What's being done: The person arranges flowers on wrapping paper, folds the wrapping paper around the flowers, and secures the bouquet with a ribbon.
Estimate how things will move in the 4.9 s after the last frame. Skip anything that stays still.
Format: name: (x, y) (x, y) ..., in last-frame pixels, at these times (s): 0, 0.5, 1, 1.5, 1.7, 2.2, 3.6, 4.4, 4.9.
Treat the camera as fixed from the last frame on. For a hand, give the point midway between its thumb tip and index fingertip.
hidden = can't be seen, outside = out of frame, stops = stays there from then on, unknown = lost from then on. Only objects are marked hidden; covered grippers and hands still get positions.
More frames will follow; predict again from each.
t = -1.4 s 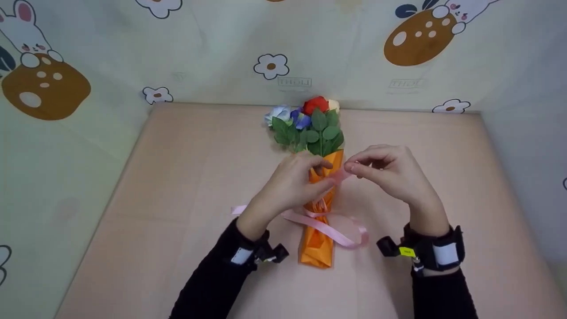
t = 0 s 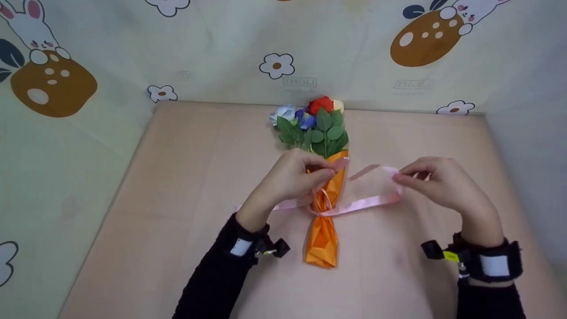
pink satin ribbon: (323, 211) (326, 211) (326, 212) (327, 212) (328, 212) (324, 204) (333, 228) (336, 227) (330, 213)
left hand: (331, 177) (332, 179) (333, 182) (338, 183) (341, 185) (324, 180) (326, 221) (325, 220) (294, 204)
right hand: (388, 182) (400, 156) (381, 157) (345, 169) (344, 177) (355, 186) (335, 220) (337, 215) (373, 202)

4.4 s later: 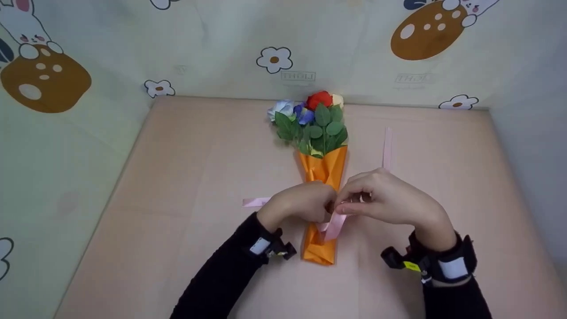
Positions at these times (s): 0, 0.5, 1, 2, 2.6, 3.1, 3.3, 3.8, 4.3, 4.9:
pink satin ribbon: (332, 225) (327, 210) (321, 209) stops
left hand: (322, 217) (291, 201) (257, 202) (247, 195) (265, 209) (264, 202) (259, 196) (254, 201) (251, 203) (251, 205)
right hand: (333, 213) (371, 199) (391, 210) (398, 213) (394, 209) (396, 208) (397, 210) (400, 224) stops

